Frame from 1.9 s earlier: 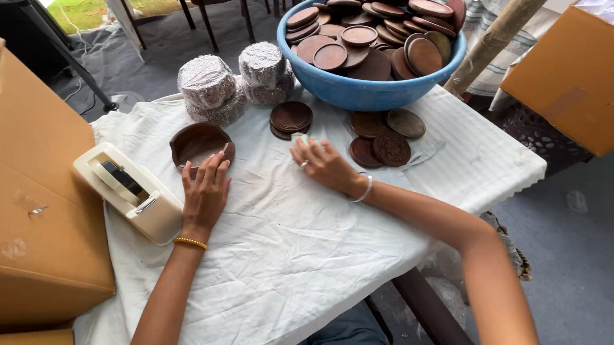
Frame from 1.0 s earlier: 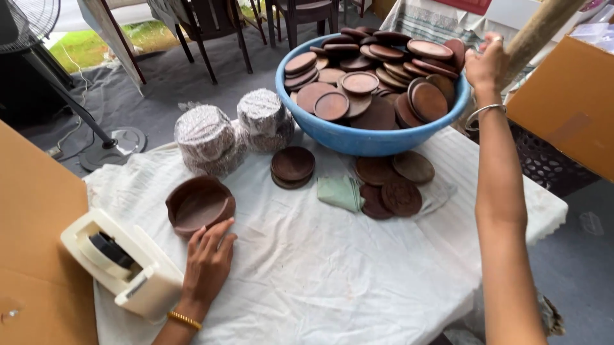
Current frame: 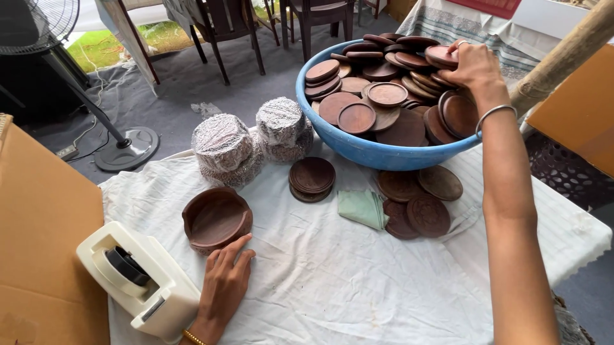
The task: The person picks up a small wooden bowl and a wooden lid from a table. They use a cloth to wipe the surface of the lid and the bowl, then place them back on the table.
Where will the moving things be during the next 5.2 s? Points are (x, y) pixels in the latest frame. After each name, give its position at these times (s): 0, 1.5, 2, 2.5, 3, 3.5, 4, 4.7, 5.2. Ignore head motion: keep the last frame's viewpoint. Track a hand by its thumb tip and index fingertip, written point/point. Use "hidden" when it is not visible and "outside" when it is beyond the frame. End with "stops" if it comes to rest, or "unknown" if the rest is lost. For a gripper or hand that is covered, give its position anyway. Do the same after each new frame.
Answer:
brown rimmed wooden lid: (442, 56) (289, 288) (291, 285) (291, 282) (293, 281) (298, 290) (295, 285) (296, 276) (296, 275)
reddish-brown wooden lid: (459, 65) (286, 277) (289, 273) (290, 270) (290, 270) (295, 281) (296, 281) (296, 272) (296, 272)
maroon rimmed wooden lid: hidden (464, 73) (435, 43) (429, 52) (396, 41) (300, 282) (296, 274) (294, 265) (294, 265)
dark reddish wooden lid: hidden hidden hidden (417, 59) (393, 60) (295, 273) (296, 277) (296, 269) (296, 269)
left hand: (249, 262)/(251, 253) (283, 318)/(280, 269) (287, 317)/(283, 266) (286, 314)/(282, 263) (287, 312)/(282, 262) (288, 318)/(298, 300) (290, 316)/(297, 275) (291, 310)/(297, 268) (292, 308)/(296, 266)
right hand: (438, 74)/(451, 52) (487, 89)/(483, 78) (446, 34)/(454, 31) (430, 59)/(429, 51) (396, 59)/(412, 47) (300, 266)/(296, 240) (376, 42)/(384, 39) (394, 68)/(393, 53) (388, 67)/(405, 45)

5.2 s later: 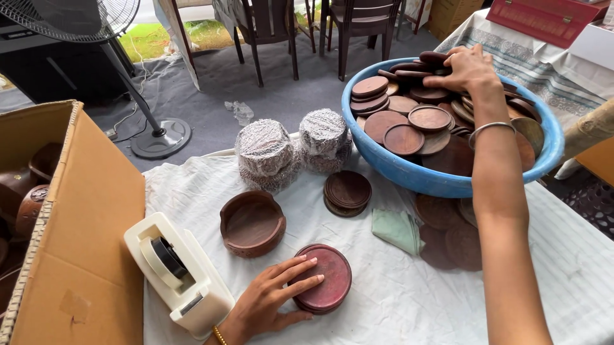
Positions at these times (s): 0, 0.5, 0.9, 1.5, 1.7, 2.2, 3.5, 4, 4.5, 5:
light green cloth: (396, 230) (396, 230) (396, 230) hidden hidden hidden (392, 243) (331, 262) (276, 315) (279, 293)
brown rimmed wooden lid: (320, 286) (327, 292) (332, 305) (338, 294) (341, 286) (349, 244) (303, 277) (286, 302) (286, 294) (281, 298)
reddish-brown wooden lid: (321, 282) (327, 289) (333, 300) (339, 292) (342, 282) (351, 241) (348, 267) stops
maroon rimmed wooden lid: (321, 275) (327, 282) (333, 291) (340, 284) (344, 274) (354, 230) (346, 230) stops
dark reddish wooden lid: (321, 279) (327, 286) (333, 297) (339, 290) (344, 279) (353, 236) (344, 252) stops
dark purple wooden lid: (436, 58) (394, 45) (365, 241) (380, 251) (372, 246) (384, 227) (388, 233) stops
left hand: (313, 318)/(321, 276) (320, 325)/(325, 277) (325, 336)/(313, 266) (336, 323)/(317, 259) (345, 312)/(321, 251) (359, 263)/(336, 215) (343, 285)/(316, 231) (297, 341)/(266, 262) (297, 328)/(257, 257) (294, 327)/(256, 253)
right hand: (426, 88)/(445, 69) (419, 44)/(410, 52) (362, 216)/(355, 211) (371, 245)/(370, 222) (368, 255)/(354, 233) (391, 267)/(387, 203) (401, 232)/(401, 226) (346, 261)/(351, 247) (301, 320)/(262, 314) (286, 315)/(267, 291)

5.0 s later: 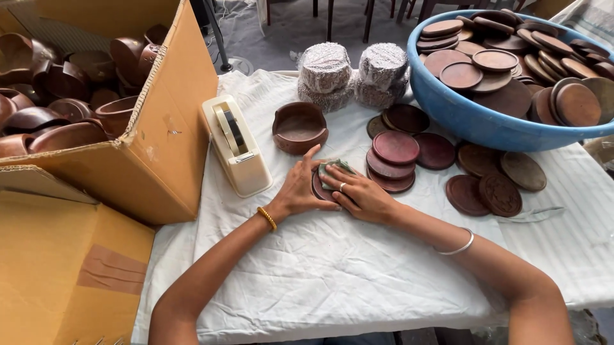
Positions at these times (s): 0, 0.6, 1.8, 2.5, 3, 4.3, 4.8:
light green cloth: (334, 172) (321, 188) (322, 200) (341, 168) (335, 180) (327, 180) (332, 168)
brown rimmed wooden lid: (332, 184) (335, 183) (304, 119) (339, 180) stops
left hand: (337, 209)/(319, 145) (336, 210)/(323, 150) (323, 128)/(284, 116) (347, 206)/(328, 156) (344, 210)/(324, 152) (344, 207)/(322, 156) (346, 208)/(323, 158)
right hand: (334, 196)/(323, 175) (333, 197)/(320, 191) (332, 205)/(320, 198) (347, 174)/(345, 161) (336, 195)/(329, 189) (333, 187)/(328, 178) (340, 177)/(328, 166)

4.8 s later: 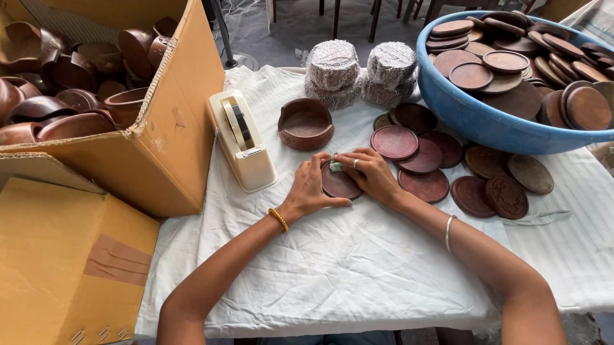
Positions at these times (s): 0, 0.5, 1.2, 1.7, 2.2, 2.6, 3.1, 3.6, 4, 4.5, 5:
light green cloth: (337, 165) (331, 169) (340, 165) (344, 164) (345, 162) (346, 162) (342, 166) (334, 170) (332, 170) (340, 177) (330, 161)
left hand: (350, 206)/(328, 155) (346, 205)/(326, 148) (350, 205)/(326, 151) (351, 205)/(328, 152) (350, 206)/(328, 154) (351, 205)/(329, 154) (350, 206)/(328, 153) (351, 207)/(324, 145) stops
right hand: (344, 175)/(333, 163) (346, 189)/(327, 177) (354, 179)/(336, 169) (355, 177)/(340, 164) (354, 173)/(341, 162) (355, 174)/(343, 162) (349, 175)/(338, 165) (340, 181)/(328, 172) (338, 183)/(327, 174) (338, 185)/(326, 177) (339, 172)/(329, 164)

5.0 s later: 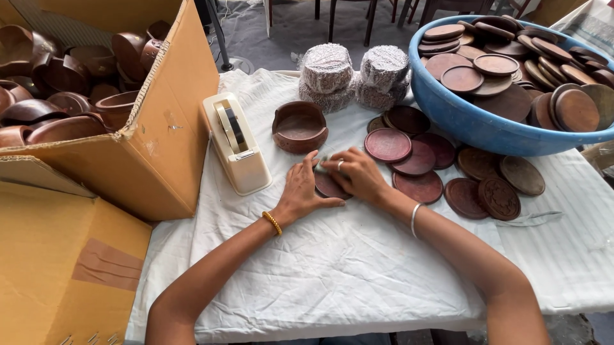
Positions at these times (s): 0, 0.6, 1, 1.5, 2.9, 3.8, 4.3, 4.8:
light green cloth: (322, 165) (321, 170) (336, 191) (325, 178) (325, 182) (325, 191) (329, 188) (352, 186)
right hand: (331, 175)/(321, 167) (331, 181)/(319, 172) (345, 196)/(332, 194) (328, 187)/(320, 181) (325, 186)/(318, 178) (333, 192)/(326, 185) (343, 194)/(335, 190) (360, 185)/(353, 180)

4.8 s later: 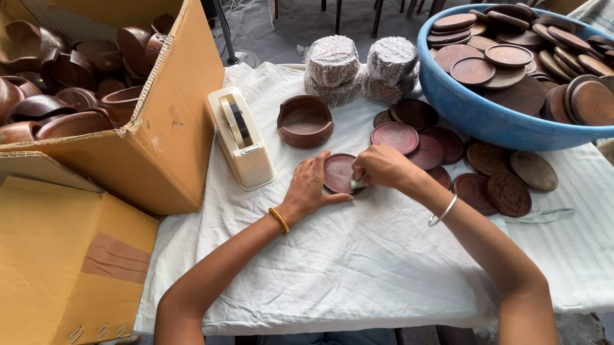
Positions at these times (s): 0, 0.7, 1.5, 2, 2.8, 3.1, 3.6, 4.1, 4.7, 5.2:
light green cloth: (357, 181) (353, 172) (352, 187) (349, 180) (333, 187) (338, 156) (335, 156) (345, 169) stops
right hand: (365, 180)/(358, 175) (360, 168)/(357, 168) (361, 184)/(356, 181) (359, 182)/(353, 177) (344, 190)/(337, 187) (347, 163)/(341, 157) (343, 163)/(338, 159) (354, 170)/(352, 169) stops

